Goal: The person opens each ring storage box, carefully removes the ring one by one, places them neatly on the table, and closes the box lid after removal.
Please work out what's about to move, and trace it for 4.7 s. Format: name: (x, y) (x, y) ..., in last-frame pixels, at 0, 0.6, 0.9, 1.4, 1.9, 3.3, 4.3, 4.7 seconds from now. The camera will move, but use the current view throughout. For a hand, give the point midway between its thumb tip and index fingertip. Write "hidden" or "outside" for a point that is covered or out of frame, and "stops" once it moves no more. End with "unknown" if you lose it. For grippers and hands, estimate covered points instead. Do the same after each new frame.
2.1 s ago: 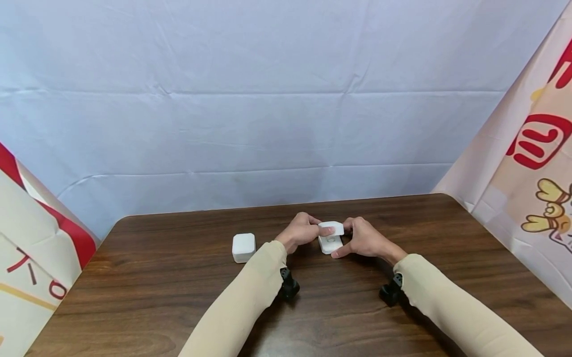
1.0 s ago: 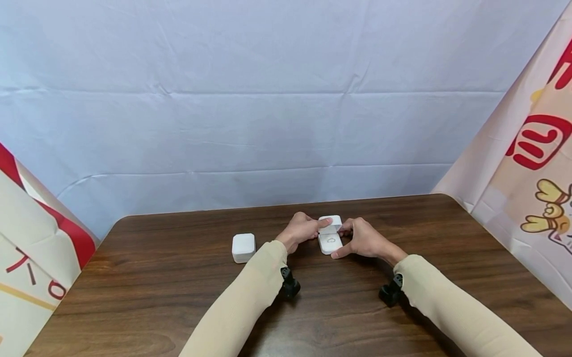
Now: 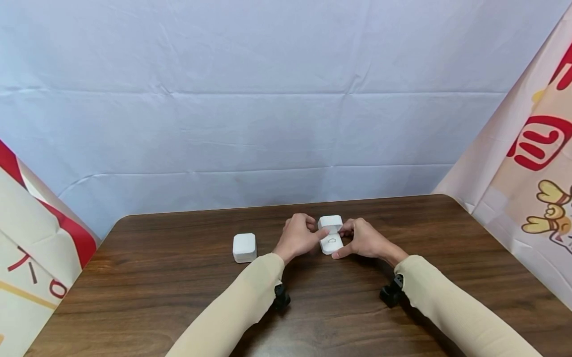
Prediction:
silver ring: (332, 241) (332, 241) (332, 241) (332, 241) (332, 241) (330, 239) (336, 275) (335, 280)
left hand: (328, 227) (332, 238) (334, 241) (336, 241) (338, 241) (336, 238) (341, 279) (341, 281)

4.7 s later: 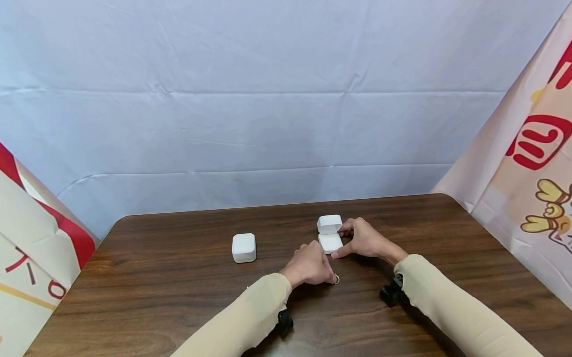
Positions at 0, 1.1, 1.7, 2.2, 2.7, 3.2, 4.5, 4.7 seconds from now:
left hand: (340, 281) (338, 282) (330, 245) (326, 233) (326, 224) (329, 221) (335, 227) (336, 229)

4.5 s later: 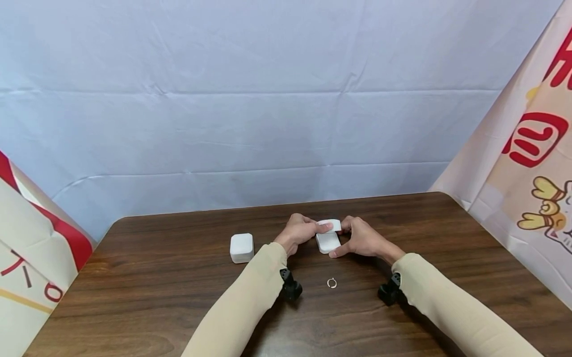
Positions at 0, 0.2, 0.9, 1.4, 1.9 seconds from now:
left hand: (333, 227) (334, 229) (335, 238) stops

